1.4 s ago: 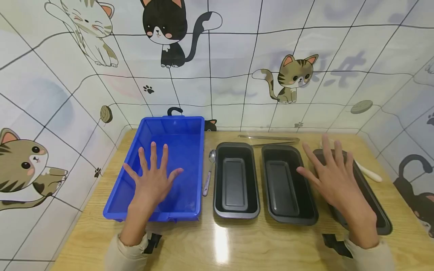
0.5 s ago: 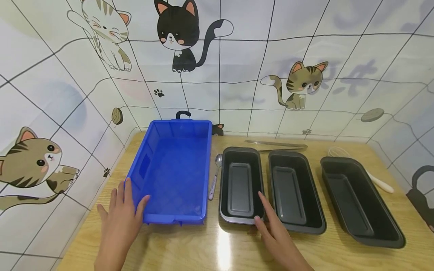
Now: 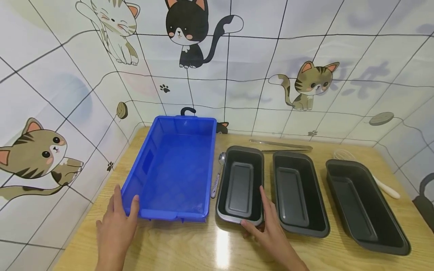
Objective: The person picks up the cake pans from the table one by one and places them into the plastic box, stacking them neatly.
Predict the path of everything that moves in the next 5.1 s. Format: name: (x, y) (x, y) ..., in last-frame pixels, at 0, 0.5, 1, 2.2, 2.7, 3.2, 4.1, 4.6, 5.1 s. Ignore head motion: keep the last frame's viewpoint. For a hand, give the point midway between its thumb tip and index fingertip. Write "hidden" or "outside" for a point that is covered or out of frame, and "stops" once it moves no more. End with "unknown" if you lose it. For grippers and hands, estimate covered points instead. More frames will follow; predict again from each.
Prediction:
dark gray loaf pan: (241, 186) (240, 184) (238, 182) (216, 150) (178, 156) (169, 156) (171, 158) stops
right hand: (253, 202) (252, 199) (252, 198) (231, 166) (194, 166) (180, 165) (179, 171) (192, 156) (323, 174)

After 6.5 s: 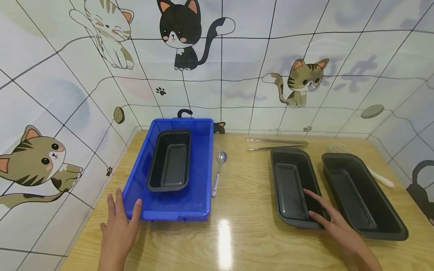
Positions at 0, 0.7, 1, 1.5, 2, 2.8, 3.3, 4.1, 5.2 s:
dark gray loaf pan: (298, 187) (289, 174) (276, 164) (252, 153) (215, 145) (176, 152) (171, 154) (170, 159) (172, 160)
right hand: (309, 200) (299, 189) (287, 180) (264, 169) (229, 160) (187, 159) (181, 161) (182, 166) (325, 173)

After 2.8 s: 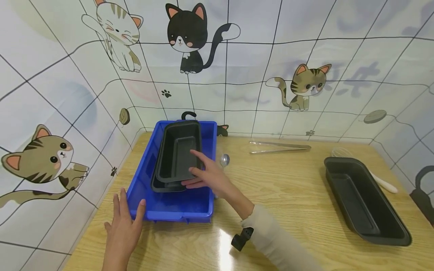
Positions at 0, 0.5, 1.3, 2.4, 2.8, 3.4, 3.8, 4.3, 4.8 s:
dark gray loaf pan: (180, 153) (175, 156) (174, 160) stops
dark gray loaf pan: (364, 200) (364, 200) (364, 200) (364, 200) (364, 200) (365, 200) (363, 198) (352, 186) (330, 172)
right hand: (191, 160) (185, 162) (186, 168) (328, 176) (394, 198) (387, 212) (390, 213) (375, 200) (350, 186)

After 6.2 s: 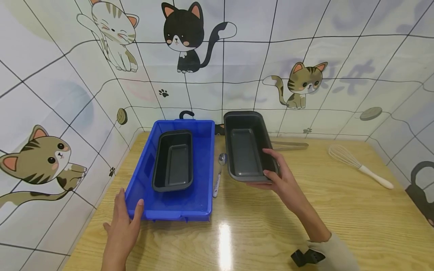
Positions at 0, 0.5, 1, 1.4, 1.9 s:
dark gray loaf pan: (249, 147) (222, 147) (200, 151) (180, 153) hidden
right hand: (266, 159) (239, 159) (215, 160) (194, 160) unknown

